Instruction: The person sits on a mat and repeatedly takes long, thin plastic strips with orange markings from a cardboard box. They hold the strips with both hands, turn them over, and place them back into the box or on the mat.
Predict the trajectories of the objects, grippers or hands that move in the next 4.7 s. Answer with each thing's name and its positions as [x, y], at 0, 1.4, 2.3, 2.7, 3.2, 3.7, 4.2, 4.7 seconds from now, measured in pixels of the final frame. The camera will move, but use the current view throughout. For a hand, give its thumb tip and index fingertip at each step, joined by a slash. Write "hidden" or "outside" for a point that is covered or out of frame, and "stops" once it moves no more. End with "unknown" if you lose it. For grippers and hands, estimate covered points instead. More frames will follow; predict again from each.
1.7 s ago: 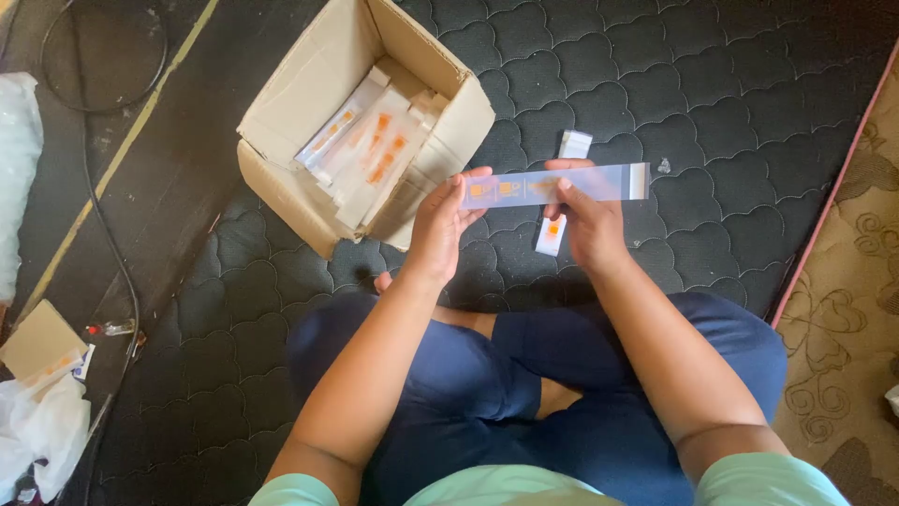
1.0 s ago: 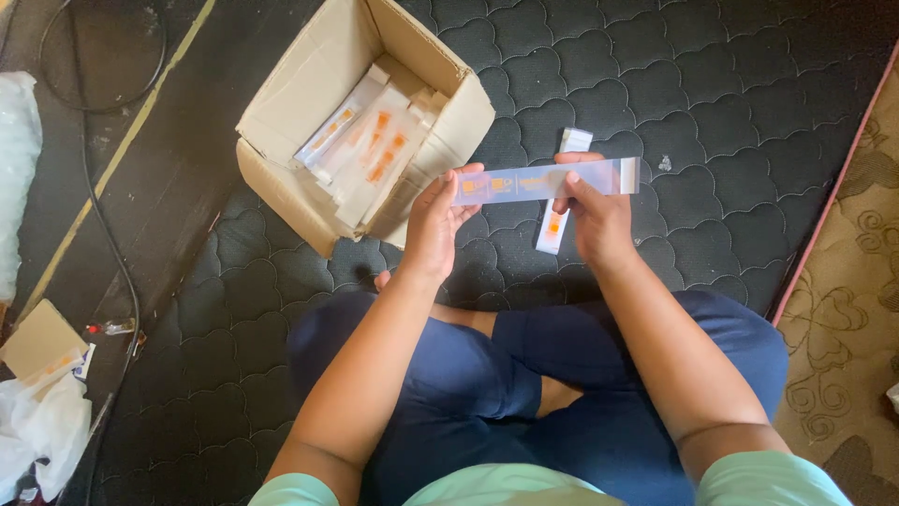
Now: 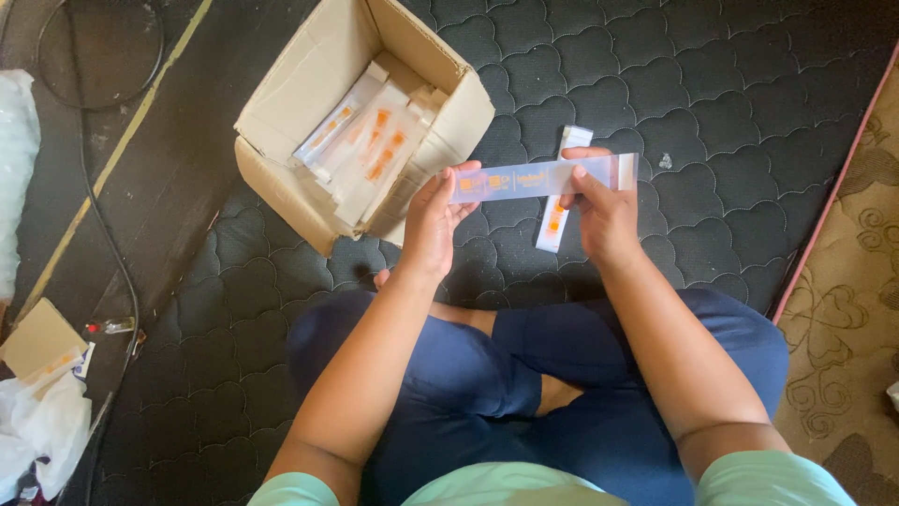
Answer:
right hand: [578, 171]/[569, 154] [589, 163]/[582, 149] [587, 164]/[584, 148] stops

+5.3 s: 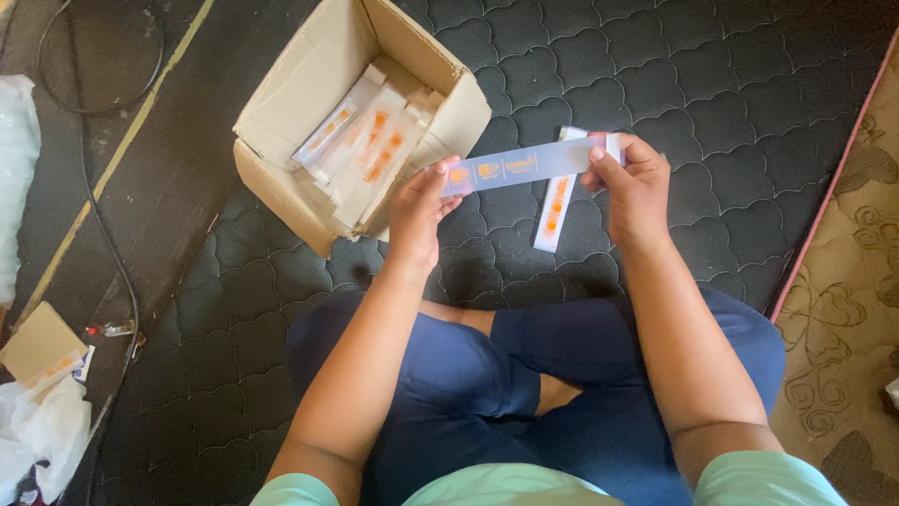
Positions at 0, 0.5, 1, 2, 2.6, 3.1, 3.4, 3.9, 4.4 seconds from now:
translucent plastic strip with orange print: [530, 164] [532, 155] [564, 162] [555, 193] [554, 193] [543, 202] [528, 211] [510, 227] [504, 228]
left hand: [445, 167]/[452, 160] [451, 169]/[449, 161] [500, 217]/[501, 210] [535, 276]/[538, 272] [541, 275]/[556, 254] [538, 252]/[566, 230] [528, 210]/[556, 211] [516, 193]/[534, 204] [514, 191]/[526, 202]
right hand: [592, 152]/[593, 140] [601, 145]/[609, 133] [629, 120]/[635, 112] [572, 151]/[579, 126] [569, 154]/[573, 133] [560, 161]/[562, 142] [546, 173]/[547, 151] [525, 190]/[522, 170] [516, 199]/[511, 179]

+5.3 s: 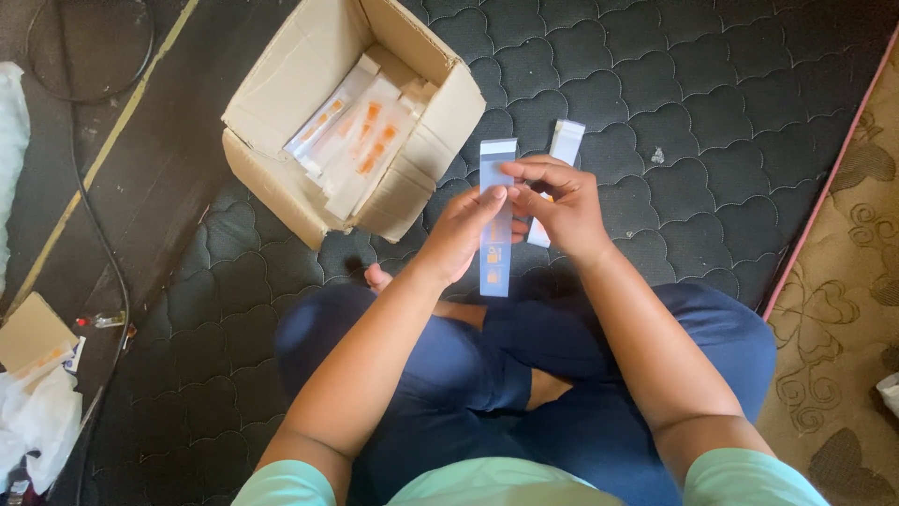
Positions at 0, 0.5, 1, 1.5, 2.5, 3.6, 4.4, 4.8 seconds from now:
translucent plastic strip with orange print: [496, 219] [501, 209] [509, 205] [514, 198] [542, 178] [522, 195] [518, 187] [523, 182]
left hand: [507, 186]/[521, 198] [511, 195]/[525, 208] [521, 206]/[535, 212] [523, 217]/[539, 217] [535, 246]/[550, 234] [522, 231]/[533, 231] stops
right hand: [505, 194]/[503, 168] [515, 185]/[515, 160] [525, 177]/[525, 150] [532, 173]/[534, 141] [557, 161]/[571, 112] [508, 242]/[500, 226] [502, 226]/[506, 212] [506, 204]/[509, 212]

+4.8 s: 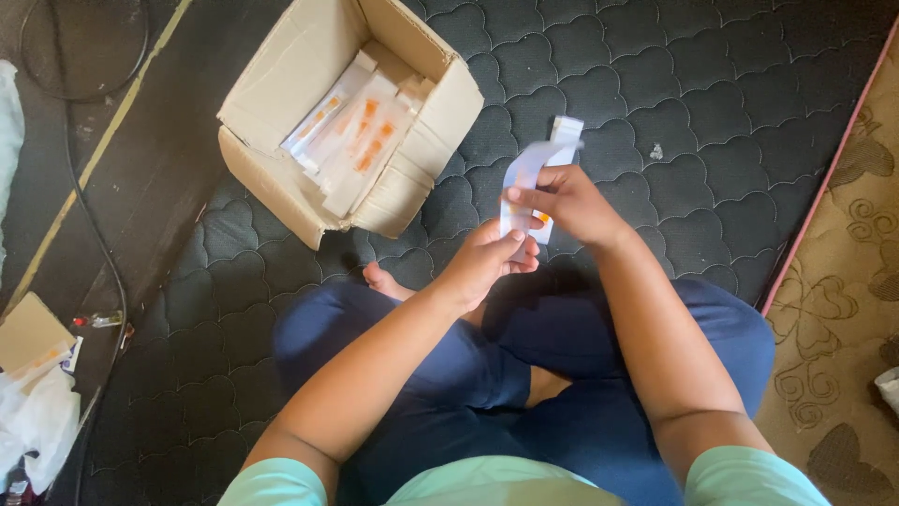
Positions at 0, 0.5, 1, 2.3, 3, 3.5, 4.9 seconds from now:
translucent plastic strip with orange print: [521, 179] [521, 176] [527, 178] [543, 186] [573, 192] [560, 179] [552, 178]
left hand: [521, 231]/[534, 232] [522, 232]/[538, 232] [523, 234]/[539, 235] [530, 247]/[546, 241] [550, 250]/[564, 243] [531, 231]/[532, 215] [562, 233]/[526, 197]
right hand: [504, 201]/[507, 209] [518, 184]/[513, 187] [525, 169]/[516, 176] [572, 119]/[561, 124] [614, 148]/[614, 135] [604, 138]/[604, 128] [579, 138]/[581, 132]

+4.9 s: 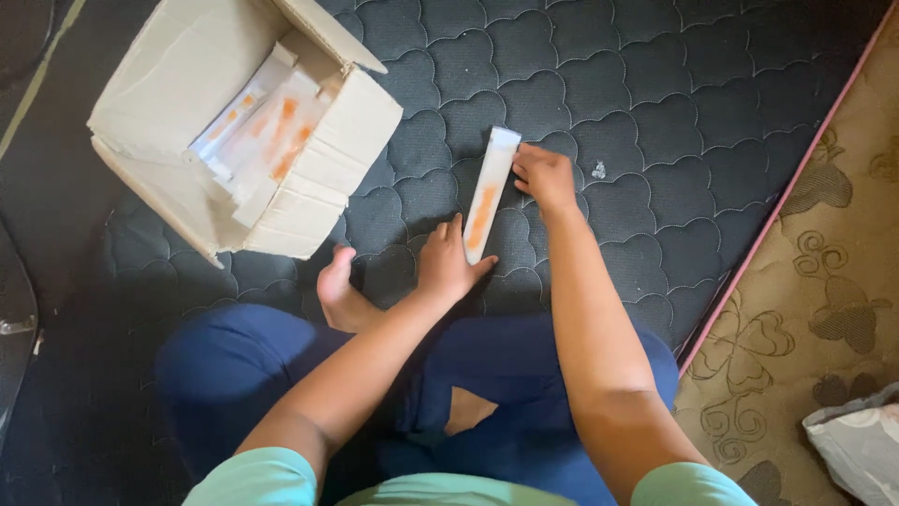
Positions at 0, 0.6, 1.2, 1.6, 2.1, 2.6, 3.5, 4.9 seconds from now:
left hand: [492, 258]/[458, 216] [481, 255]/[466, 219] [469, 273]/[464, 214] [471, 272]/[463, 215] [431, 296]/[420, 238] [305, 296]/[275, 245] [253, 168]/[247, 149] [259, 189]/[272, 188]
right hand: [516, 156]/[523, 146] [492, 158]/[511, 143] [487, 159]/[511, 138] [501, 162]/[519, 136] [490, 208]/[497, 172] [401, 297]/[393, 274] [239, 149]/[238, 143] [313, 120]/[312, 135]

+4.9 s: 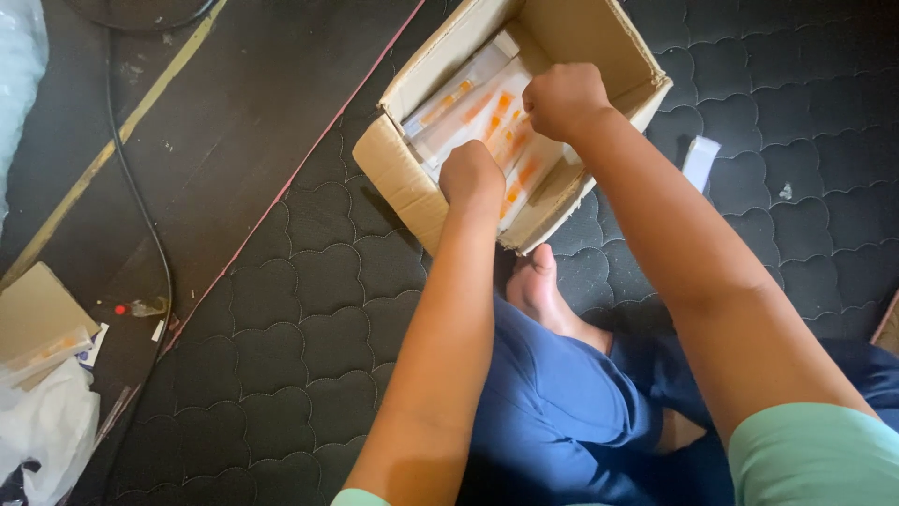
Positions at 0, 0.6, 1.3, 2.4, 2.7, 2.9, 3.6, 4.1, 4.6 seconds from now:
translucent plastic strip with orange print: [511, 141] [563, 120] [744, 246] [761, 289] [755, 259] [744, 219] [720, 179] [727, 219] [715, 227]
left hand: [476, 175]/[486, 175] [505, 141]/[511, 126] [658, 268]/[639, 208] [768, 240]/[742, 229] [750, 209]/[728, 197] [732, 174]/[709, 158] [747, 150]/[734, 137] [758, 172]/[741, 159] [747, 182]/[735, 166]
right hand: [550, 111]/[539, 126] [630, 106]/[619, 94] [881, 258]/outside [759, 355]/[762, 344] [757, 302]/[755, 291] [773, 245]/[764, 242] [703, 182]/[696, 185] [707, 215]/[696, 216] [693, 242]/[679, 239]

